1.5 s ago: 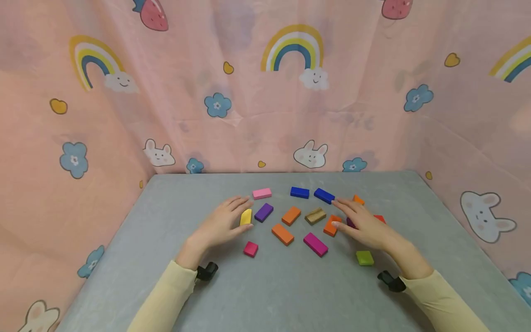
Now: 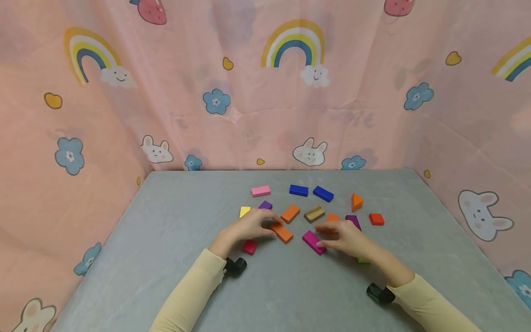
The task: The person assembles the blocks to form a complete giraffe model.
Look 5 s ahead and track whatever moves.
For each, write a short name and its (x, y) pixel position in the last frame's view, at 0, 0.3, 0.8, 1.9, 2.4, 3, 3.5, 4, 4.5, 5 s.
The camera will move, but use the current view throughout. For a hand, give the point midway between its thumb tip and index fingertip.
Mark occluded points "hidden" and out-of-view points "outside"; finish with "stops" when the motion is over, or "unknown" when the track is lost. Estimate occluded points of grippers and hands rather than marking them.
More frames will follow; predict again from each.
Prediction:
orange rectangular block: (282, 231) (282, 231) (282, 232) (283, 237) (284, 242) (284, 246) (283, 249) stops
left hand: (287, 228) (287, 228) (287, 227) (286, 235) (286, 240) (286, 244) (286, 249) stops

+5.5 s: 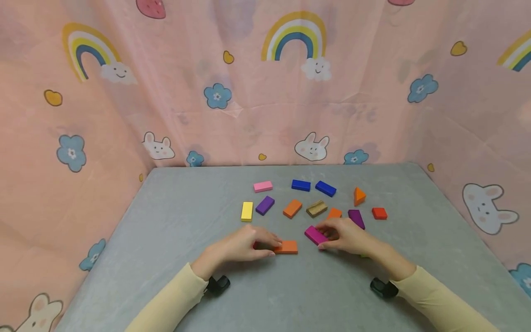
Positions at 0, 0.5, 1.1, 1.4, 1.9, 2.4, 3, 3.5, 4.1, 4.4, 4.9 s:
magenta rectangular block: (316, 236) (316, 237) (289, 229) (284, 231) (284, 235) (283, 235) (289, 235) stops
right hand: (324, 237) (325, 240) (299, 230) (294, 232) (294, 233) (294, 234) (303, 227) (347, 216) (362, 217) (361, 218) (361, 222)

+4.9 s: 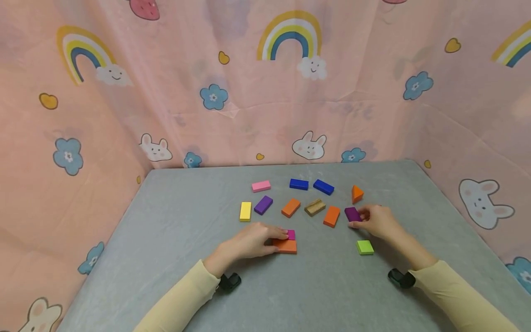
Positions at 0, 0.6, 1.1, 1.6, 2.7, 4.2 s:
dark purple rectangular block: (353, 217) (338, 209) (315, 237) (308, 247) stops
right hand: (359, 219) (347, 212) (323, 238) (316, 247) (339, 212) (342, 213)

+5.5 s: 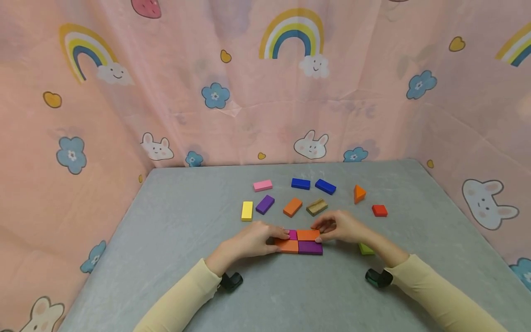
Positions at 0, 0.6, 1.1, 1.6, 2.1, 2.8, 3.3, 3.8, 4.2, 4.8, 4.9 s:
natural wood block: (317, 207) (317, 207) (317, 207) (317, 207) (317, 207) (318, 206) (321, 209) (325, 222) (324, 246) (322, 266) (322, 266)
right hand: (321, 233) (320, 233) (319, 232) (322, 218) (328, 202) (324, 205) (327, 207) (332, 221) (330, 245) (328, 264) (328, 265)

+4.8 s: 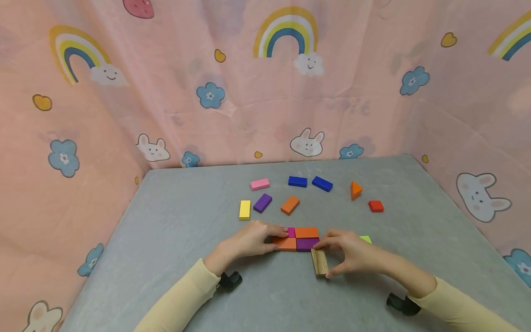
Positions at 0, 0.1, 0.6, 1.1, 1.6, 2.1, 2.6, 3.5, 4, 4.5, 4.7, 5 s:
right hand: (325, 260) (325, 261) (328, 261) (330, 262) (330, 261) (331, 254) (328, 254) (314, 244) stops

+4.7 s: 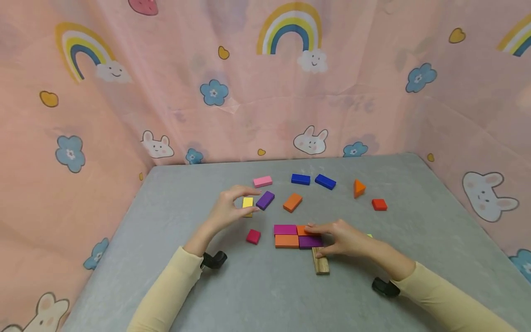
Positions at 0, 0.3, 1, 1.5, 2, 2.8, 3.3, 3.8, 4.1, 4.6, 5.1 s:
yellow rectangular block: (247, 206) (247, 206) (247, 206) (261, 223) (274, 250) (277, 259) (276, 260) (277, 260) stops
left hand: (269, 203) (256, 199) (255, 205) (270, 223) (283, 250) (287, 259) (281, 260) (282, 262) stops

